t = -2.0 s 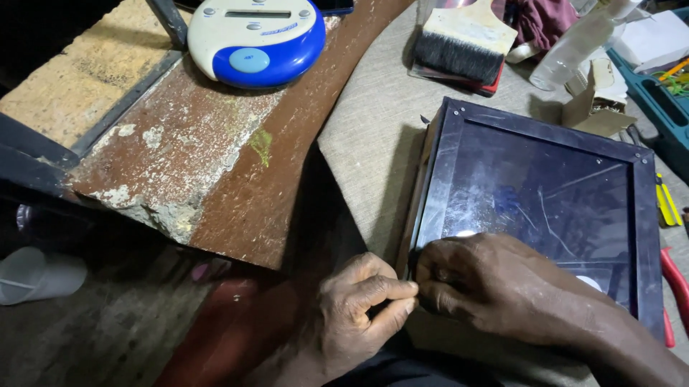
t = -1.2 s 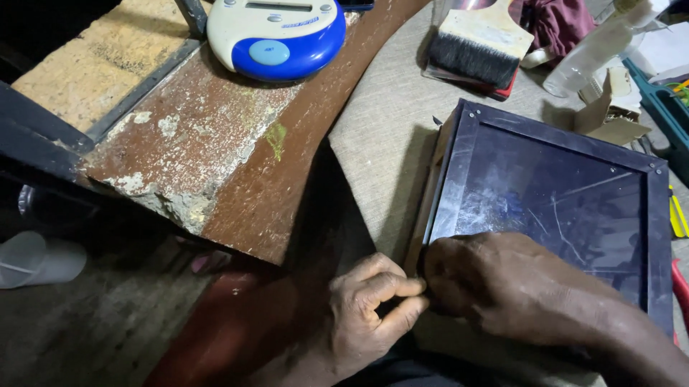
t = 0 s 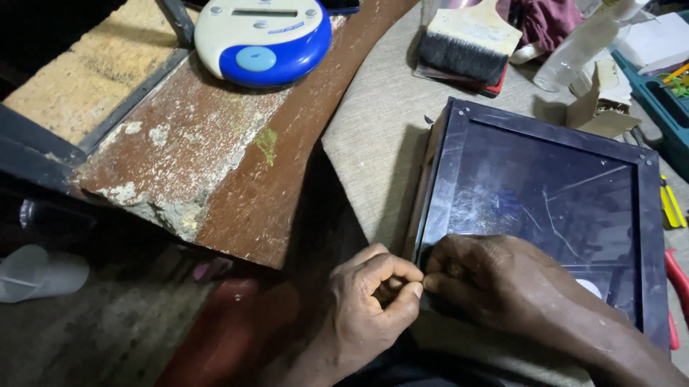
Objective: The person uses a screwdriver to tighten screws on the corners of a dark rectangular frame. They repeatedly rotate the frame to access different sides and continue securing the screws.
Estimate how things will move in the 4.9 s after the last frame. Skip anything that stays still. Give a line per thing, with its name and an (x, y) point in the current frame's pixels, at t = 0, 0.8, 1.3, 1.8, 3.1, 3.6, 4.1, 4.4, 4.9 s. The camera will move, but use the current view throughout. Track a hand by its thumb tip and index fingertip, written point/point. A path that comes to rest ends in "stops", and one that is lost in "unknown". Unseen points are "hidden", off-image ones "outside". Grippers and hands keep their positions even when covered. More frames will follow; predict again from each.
clear-handled screwdriver: hidden (596, 268) (546, 274) (527, 264) (523, 242) (525, 265) (513, 267) (518, 273) (510, 266)
right hand: (431, 283)/(437, 285) (660, 275)/(614, 231) (585, 289)/(558, 252) (552, 280)/(548, 232) (518, 258)/(530, 189) (525, 288)/(515, 225) (481, 287)/(513, 277) (490, 297)/(524, 268) (461, 299)/(497, 237)

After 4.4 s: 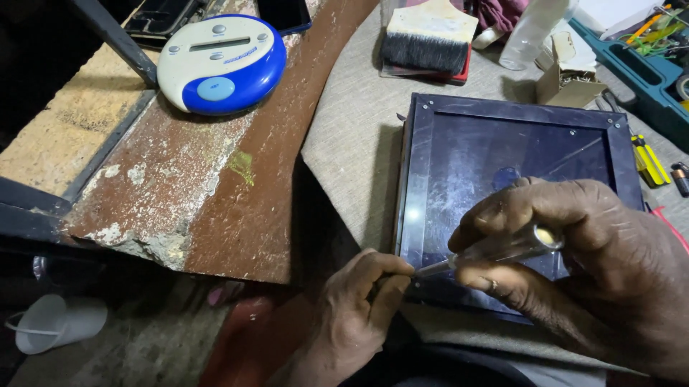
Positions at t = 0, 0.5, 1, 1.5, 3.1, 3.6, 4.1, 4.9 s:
clear-handled screwdriver: (490, 252) (479, 247) (480, 248) (477, 245) hidden hidden hidden (480, 254)
left hand: (403, 279)/(408, 273) (406, 278)/(411, 273) (407, 278)/(412, 277) (403, 277)/(414, 275) (415, 283)/(424, 274) (412, 282)/(423, 273) (412, 283)/(423, 279) (409, 281)/(413, 275)
right hand: (467, 279)/(495, 247) (440, 285)/(462, 221) (451, 286)/(463, 209) (444, 286)/(457, 207) unknown

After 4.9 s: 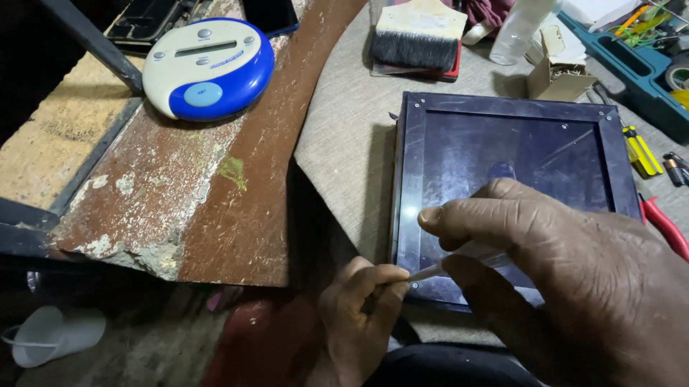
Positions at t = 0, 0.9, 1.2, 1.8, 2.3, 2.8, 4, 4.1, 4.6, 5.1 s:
clear-handled screwdriver: (472, 256) (492, 266) (486, 269) (493, 263) (506, 264) (504, 263) (481, 251) (484, 247) hidden hidden
right hand: (464, 263)/(441, 208) (468, 277)/(469, 242) (471, 285)/(465, 242) (472, 276)/(465, 228) (493, 279)/(507, 234) (492, 279)/(501, 238) (474, 263)/(487, 217) (483, 257)/(494, 212) (478, 271)/(457, 258) (419, 288)/(422, 274)

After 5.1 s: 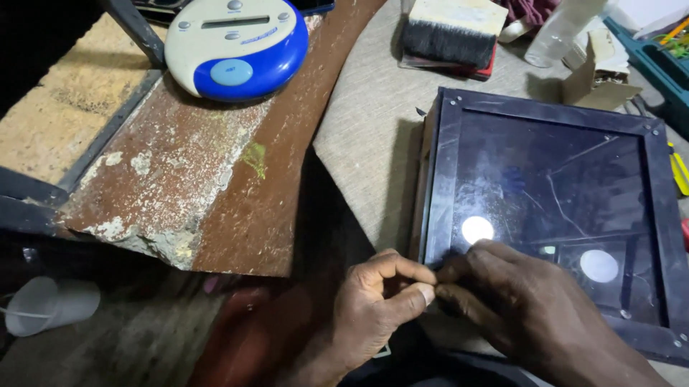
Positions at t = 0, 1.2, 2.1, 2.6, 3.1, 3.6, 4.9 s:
dark rectangular box frame with glass front: (547, 207) (605, 180) (591, 153) (590, 152) (599, 161) (597, 158) (590, 161)
left hand: (431, 289)/(433, 283) (480, 291)/(454, 227) (479, 270)/(475, 232) (488, 268)/(472, 230) (466, 263)/(471, 226) (467, 249)/(472, 222) (475, 265)/(480, 242)

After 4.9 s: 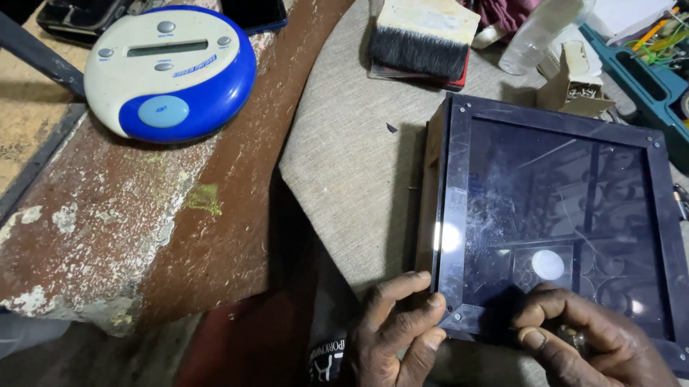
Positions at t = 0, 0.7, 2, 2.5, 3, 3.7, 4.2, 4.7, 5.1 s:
dark rectangular box frame with glass front: (557, 224) (562, 228) (582, 233) (580, 230) (572, 233) (563, 234) (563, 237) (563, 241) (558, 234)
clear-handled screwdriver: (571, 339) (561, 337) hidden hidden (562, 321) (541, 368) (508, 380) (493, 370) (472, 356)
left hand: (439, 327)/(443, 302) (441, 337)/(433, 295) (465, 350)/(449, 310) (466, 344)/(451, 309) (461, 353)/(446, 310) (455, 356)/(443, 314) stops
right hand: (530, 336)/(517, 330) (517, 334)/(506, 327) (585, 273)/(581, 256) unknown

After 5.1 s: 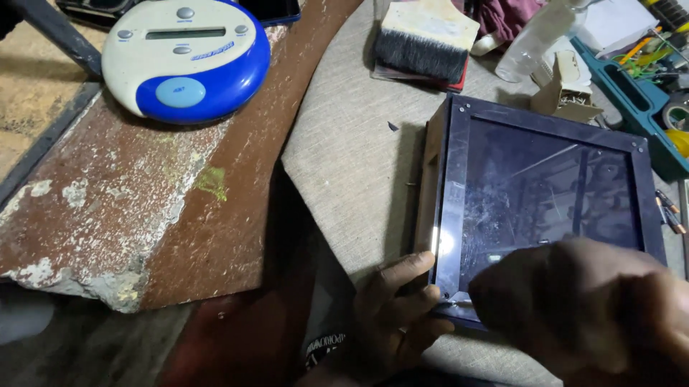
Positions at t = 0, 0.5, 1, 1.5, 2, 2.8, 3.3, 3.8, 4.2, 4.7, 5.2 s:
clear-handled screwdriver: (466, 304) (487, 307) (480, 312) (499, 312) (511, 311) (513, 315) (521, 318) (528, 322) (544, 315) (540, 344) (543, 358)
left hand: (447, 327)/(435, 292) (447, 324)/(440, 287) (449, 328)/(439, 289) (446, 326)/(439, 289) (446, 326)/(439, 291) (448, 324)/(440, 289) (449, 320)/(444, 291) (446, 326)/(438, 294) (447, 323)/(437, 290) (450, 317)/(435, 295) (458, 318)/(447, 291)
right hand: (646, 249)/(586, 320) (675, 341)/(604, 360) (674, 337)/(616, 371) unknown

